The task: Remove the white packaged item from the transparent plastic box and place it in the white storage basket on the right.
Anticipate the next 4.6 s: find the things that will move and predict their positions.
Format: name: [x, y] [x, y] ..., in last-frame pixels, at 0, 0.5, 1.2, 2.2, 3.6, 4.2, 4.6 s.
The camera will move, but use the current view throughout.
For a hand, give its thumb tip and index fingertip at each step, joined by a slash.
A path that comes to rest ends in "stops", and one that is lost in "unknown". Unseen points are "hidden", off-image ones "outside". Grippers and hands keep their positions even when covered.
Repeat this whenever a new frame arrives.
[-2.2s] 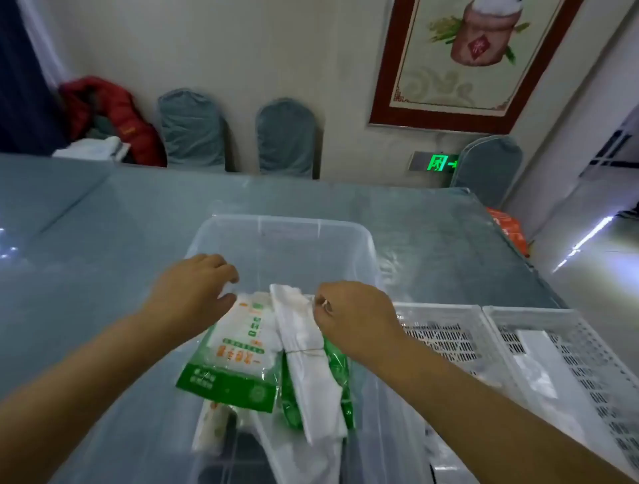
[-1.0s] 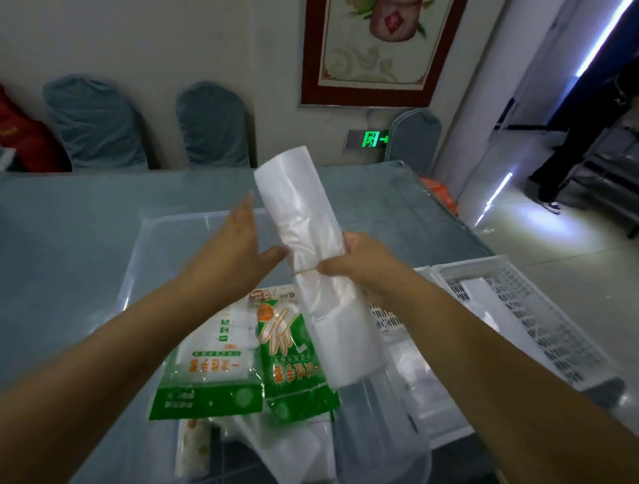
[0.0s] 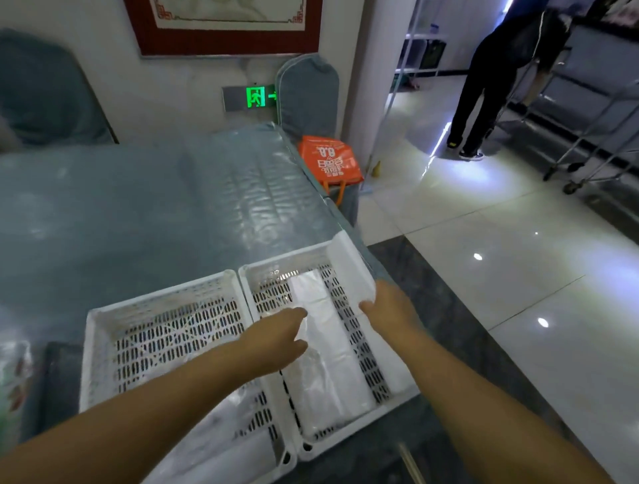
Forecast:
banded bundle of white plastic bags: [367, 304] [362, 304] [355, 308] [349, 265] stops
left hand: [307, 339]/[307, 306] [351, 356]/[369, 324] [352, 359]/[362, 317] outside outside outside outside
right hand: [361, 300]/[371, 292] [366, 304]/[376, 289] [364, 298]/[367, 292] [36, 297]/[24, 282] outside outside outside

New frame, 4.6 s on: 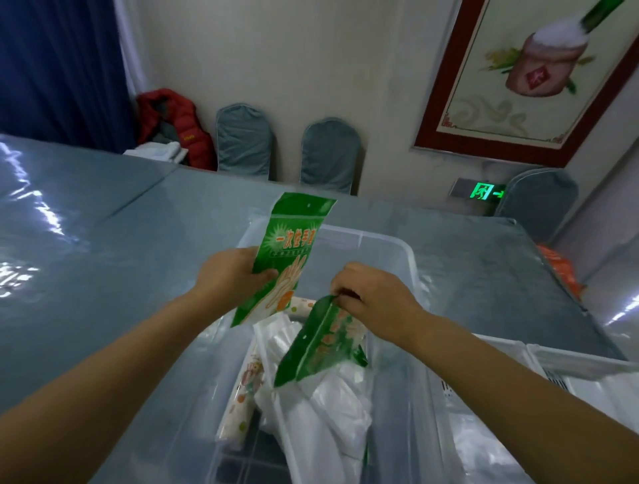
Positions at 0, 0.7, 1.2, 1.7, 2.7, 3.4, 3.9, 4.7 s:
green disposable glove packet: [284, 257] [272, 234] [392, 250] [506, 256] [467, 333] [468, 332] [476, 333] [476, 333]
green disposable glove packet with price sticker: [324, 339] [337, 293] [413, 246] [549, 317] [488, 364] [488, 367] stops
left hand: [273, 269]/[267, 265] [284, 252]/[326, 269] [399, 245]/[397, 233] [492, 273]/[462, 270] [472, 370]/[453, 317] [465, 369]/[440, 322] [489, 337]/[474, 310] [236, 343]/[238, 328]
right hand: [335, 299]/[334, 295] [376, 205]/[379, 215] [452, 240]/[438, 242] [547, 320]/[549, 308] [486, 360]/[484, 335] [492, 329]/[500, 334] [514, 320]/[510, 321] [293, 341]/[294, 346]

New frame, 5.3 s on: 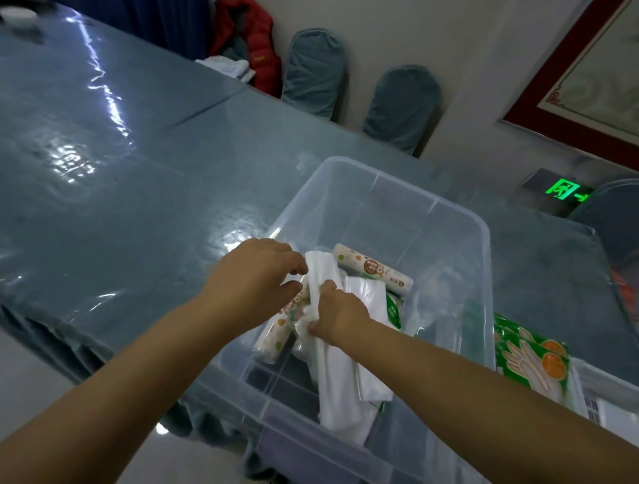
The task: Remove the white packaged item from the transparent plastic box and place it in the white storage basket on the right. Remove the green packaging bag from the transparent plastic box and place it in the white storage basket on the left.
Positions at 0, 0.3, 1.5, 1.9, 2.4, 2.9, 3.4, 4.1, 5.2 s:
banded bundle of white plastic bags: [332, 344] [357, 322] outside outside outside outside outside outside hidden
left hand: [303, 276]/[309, 263] [314, 279]/[320, 266] outside outside outside outside outside outside [296, 276]/[304, 265]
right hand: [304, 323]/[323, 293] [350, 299]/[358, 280] outside outside outside outside outside outside [343, 310]/[318, 289]

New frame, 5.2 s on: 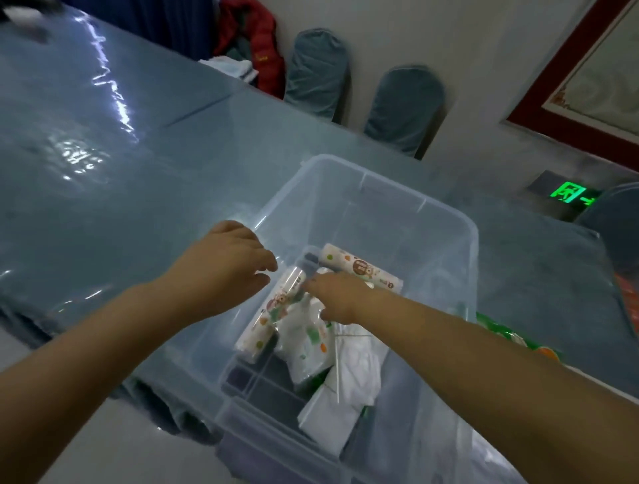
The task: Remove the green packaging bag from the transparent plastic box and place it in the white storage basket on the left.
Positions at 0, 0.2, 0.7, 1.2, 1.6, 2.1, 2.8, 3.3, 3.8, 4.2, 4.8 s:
folded bundle of white plastic bags: [354, 364] [354, 364] [353, 363] [345, 387] [344, 392] [339, 379] [503, 260] outside outside outside outside
left hand: [269, 274]/[278, 262] [266, 274]/[274, 264] [273, 273]/[280, 259] [272, 273]/[281, 257] [267, 272]/[270, 265] [276, 277]/[279, 260] [531, 233]/[530, 205] outside outside outside outside
right hand: [324, 310]/[300, 288] [310, 315]/[294, 294] [340, 324]/[323, 322] [356, 343]/[350, 341] [336, 389]/[325, 386] [341, 361]/[335, 355] [517, 266]/[559, 254] outside outside outside outside

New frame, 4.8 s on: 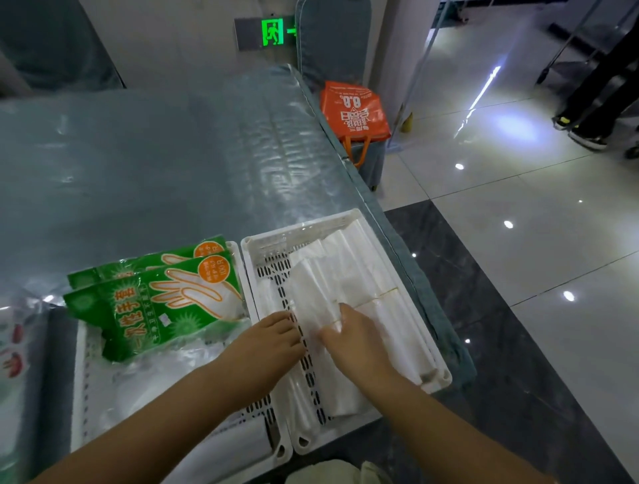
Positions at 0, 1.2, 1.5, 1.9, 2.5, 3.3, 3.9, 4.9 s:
left hand: [277, 377]/[293, 374] [303, 356]/[346, 326] [297, 392]/[337, 355] [320, 352]/[351, 326] [291, 403]/[324, 373] outside outside unknown
right hand: [321, 327]/[323, 320] [360, 326]/[359, 325] [356, 327]/[359, 331] [361, 321]/[366, 330] [336, 336]/[339, 339] outside outside outside

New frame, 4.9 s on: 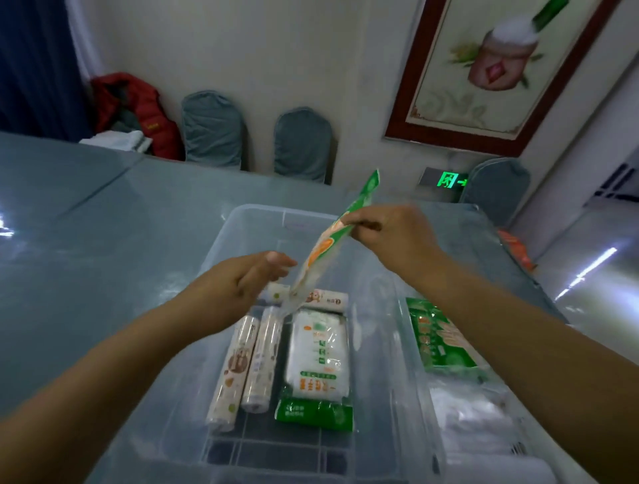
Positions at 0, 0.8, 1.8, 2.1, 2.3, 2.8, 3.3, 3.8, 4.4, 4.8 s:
green disposable glove packet: [332, 239] [466, 223] [450, 260] [430, 315] [416, 317] [411, 315] [407, 312] [409, 312] [413, 306] [413, 306]
left hand: [279, 252]/[302, 263] [464, 255]/[459, 240] [444, 336]/[441, 321] [452, 355]/[461, 343] [453, 355]/[459, 340] [441, 339]/[441, 309] [439, 337]/[440, 309] [442, 339]/[431, 300] [452, 292]/[446, 280] [384, 262]/[386, 255]
right hand: [350, 229]/[343, 218] [512, 248]/[519, 224] [509, 275]/[502, 270] [480, 310]/[484, 312] [468, 323]/[460, 320] [460, 300]/[455, 297] [461, 298]/[460, 300] [471, 302]/[468, 302] [486, 284]/[477, 282] [438, 257]/[428, 254]

